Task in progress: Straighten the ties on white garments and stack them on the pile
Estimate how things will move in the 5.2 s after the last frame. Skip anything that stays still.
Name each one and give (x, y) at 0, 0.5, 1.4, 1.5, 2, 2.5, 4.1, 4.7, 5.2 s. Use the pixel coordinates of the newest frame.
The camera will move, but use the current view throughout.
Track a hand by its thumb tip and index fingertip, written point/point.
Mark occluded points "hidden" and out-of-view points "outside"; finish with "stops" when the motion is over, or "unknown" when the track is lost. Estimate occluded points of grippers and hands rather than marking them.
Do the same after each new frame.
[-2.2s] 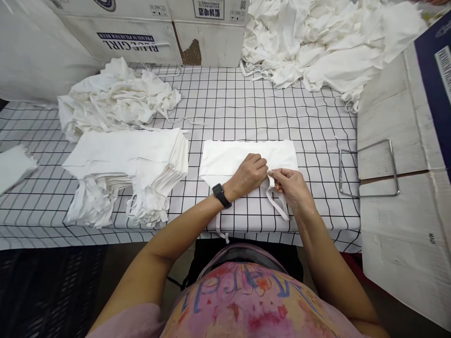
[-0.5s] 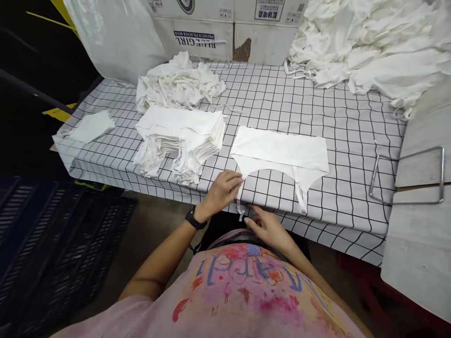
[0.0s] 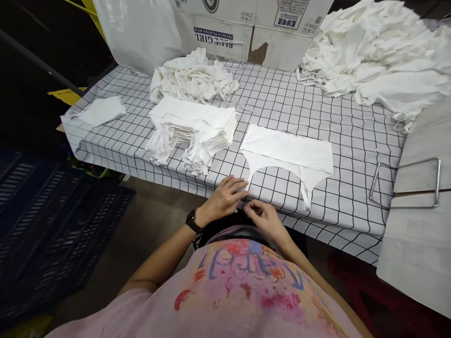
left hand: (239, 196)/(250, 194) (236, 199)/(239, 196) (239, 217)/(243, 223) (238, 219)/(243, 225) (235, 225)/(239, 230) (232, 230)/(237, 238) (252, 170)/(246, 177) (260, 155)/(263, 152) (260, 152)/(261, 155)
right hand: (245, 208)/(245, 212) (236, 206)/(236, 208) (238, 204)/(237, 213) (232, 206)/(234, 215) (233, 201)/(230, 207) (235, 201)/(241, 217) unknown

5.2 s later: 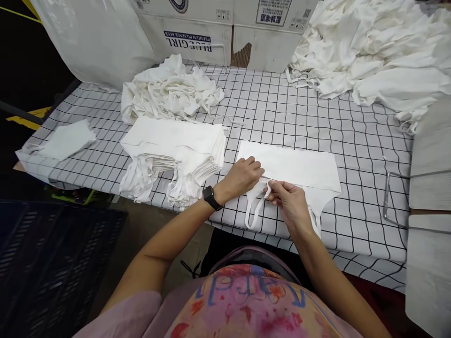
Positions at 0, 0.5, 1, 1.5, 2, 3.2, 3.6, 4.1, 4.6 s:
left hand: (257, 173)/(258, 175) (263, 173)/(261, 176) (264, 173)/(260, 178) (264, 173)/(259, 179) (261, 171)/(257, 181) (257, 170)/(259, 176) (239, 174)/(250, 171) (265, 172)/(259, 153) (252, 158)/(247, 144)
right hand: (267, 181)/(269, 187) (265, 175)/(267, 181) (267, 175)/(270, 181) (265, 174)/(269, 181) (264, 176)/(267, 180) (271, 182)/(271, 188) (317, 188)/(321, 175) (325, 172)/(330, 160) (322, 163)/(332, 153)

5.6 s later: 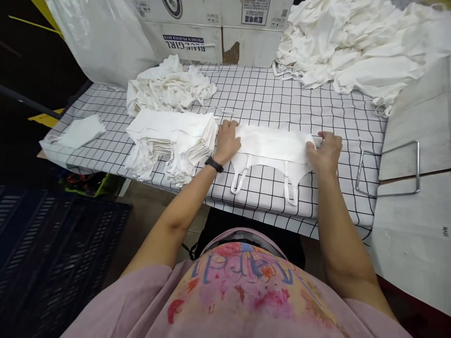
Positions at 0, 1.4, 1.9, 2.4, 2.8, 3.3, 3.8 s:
white camisole top with straps: (272, 148) (266, 149) (268, 150) (267, 148) (266, 149) (272, 135) (277, 140)
left hand: (236, 139)/(238, 131) (235, 131)/(237, 127) (234, 128)/(235, 126) (230, 128)/(233, 125) (228, 129)/(233, 127) (220, 120)/(223, 116) (211, 124)/(211, 110)
right hand: (308, 144)/(313, 137) (302, 149)/(305, 144) (312, 133)/(316, 131) (306, 142)/(308, 141) (302, 134)/(307, 134) (329, 110)/(335, 110) unknown

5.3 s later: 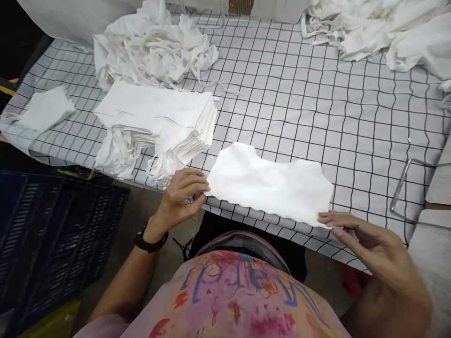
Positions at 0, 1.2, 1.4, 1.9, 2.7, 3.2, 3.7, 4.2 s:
white camisole top with straps: (269, 184) (96, 287) (59, 185) (156, 120) (165, 117) (164, 114) (162, 115) (159, 117)
left hand: (204, 191)/(214, 191) outside outside (91, 83)/(90, 86) (115, 87)/(114, 91) (120, 89)/(115, 86) (126, 98)/(130, 96) (97, 97)/(107, 91)

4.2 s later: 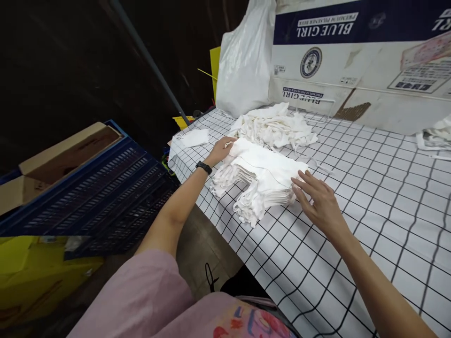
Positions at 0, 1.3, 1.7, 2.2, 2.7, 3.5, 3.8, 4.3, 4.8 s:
white camisole top with straps: hidden hidden hidden hidden (277, 138) (299, 113) (380, 85) outside outside
left hand: (232, 144)/(237, 141) (214, 182)/(215, 178) (227, 185)/(227, 185) (225, 179)/(226, 179) (270, 143)/(275, 139) (317, 73)/(307, 78) (368, 61)/(341, 78) unknown
right hand: (294, 190)/(288, 180) (233, 173)/(230, 162) stops

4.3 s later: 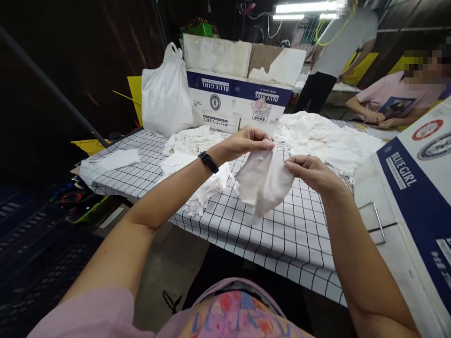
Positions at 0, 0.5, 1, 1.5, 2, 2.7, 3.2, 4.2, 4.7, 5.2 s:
white camisole top with straps: (266, 178) (270, 195) (293, 185) (301, 181) (291, 188) (261, 215) (268, 215) (319, 121) (343, 246) (284, 228)
left hand: (280, 146)/(270, 152) (296, 172)/(283, 176) (260, 163)/(248, 166) (259, 152)/(250, 157) (255, 169)/(250, 169) (235, 226)/(234, 231) (239, 190)/(237, 191) (218, 72)/(213, 74) (187, 154)/(194, 144) (213, 204)/(212, 206)
right hand: (287, 163)/(286, 168) (291, 178)/(291, 182) (340, 166)/(339, 171) (341, 165)/(344, 169) (328, 185)/(329, 187) (299, 233)/(302, 239) (305, 231)/(310, 237) unknown

